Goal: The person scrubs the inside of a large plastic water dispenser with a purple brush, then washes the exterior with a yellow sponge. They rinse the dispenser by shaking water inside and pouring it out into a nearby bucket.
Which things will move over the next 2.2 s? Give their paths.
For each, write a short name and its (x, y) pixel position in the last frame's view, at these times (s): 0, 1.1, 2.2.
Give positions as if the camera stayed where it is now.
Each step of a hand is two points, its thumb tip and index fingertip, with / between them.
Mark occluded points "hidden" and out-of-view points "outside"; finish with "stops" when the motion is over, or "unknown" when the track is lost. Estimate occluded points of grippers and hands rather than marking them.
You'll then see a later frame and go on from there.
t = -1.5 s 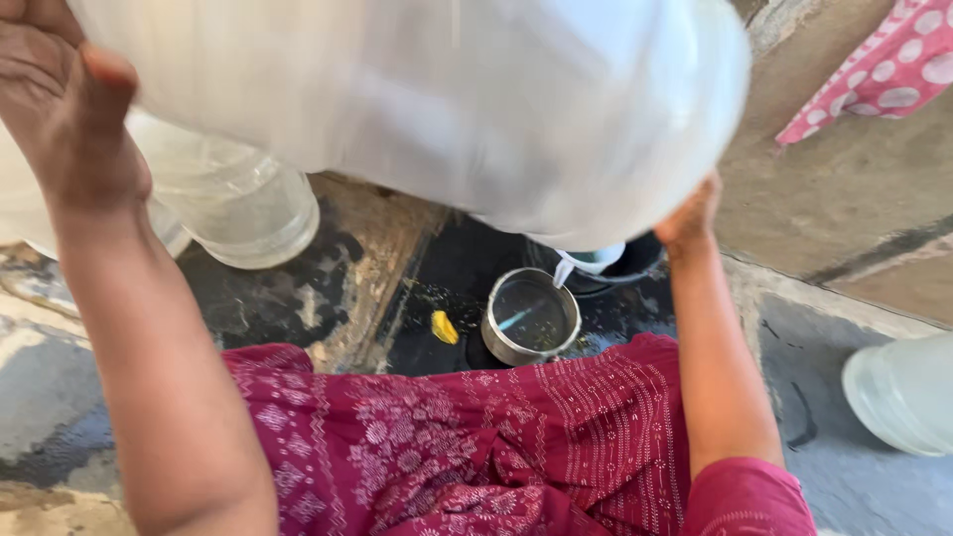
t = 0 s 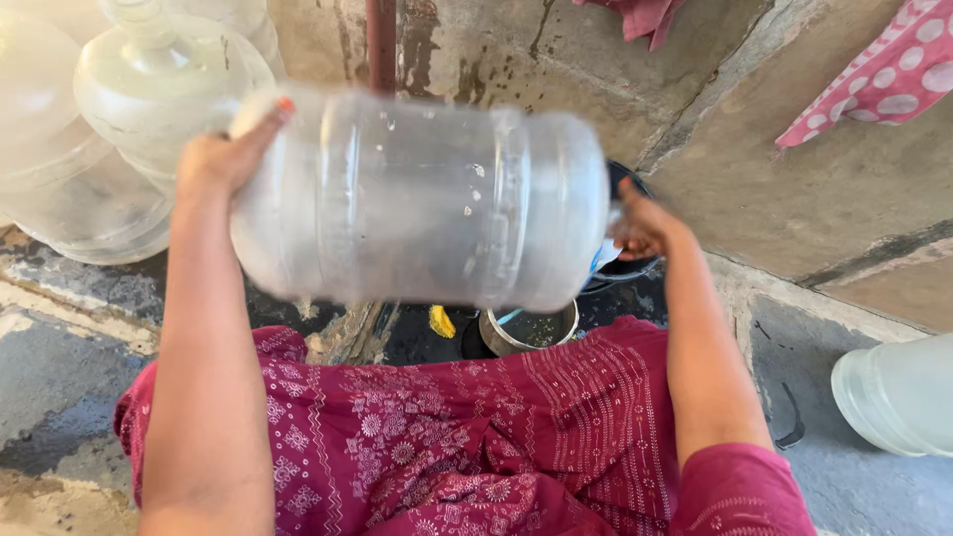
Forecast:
large clear plastic water jug: (424, 201) (450, 165) (463, 89)
left hand: (286, 110)/(240, 134) (289, 113)/(249, 110) (154, 77)/(149, 51)
right hand: (631, 176)/(608, 216) (676, 142)/(656, 163) (751, 124)/(714, 112)

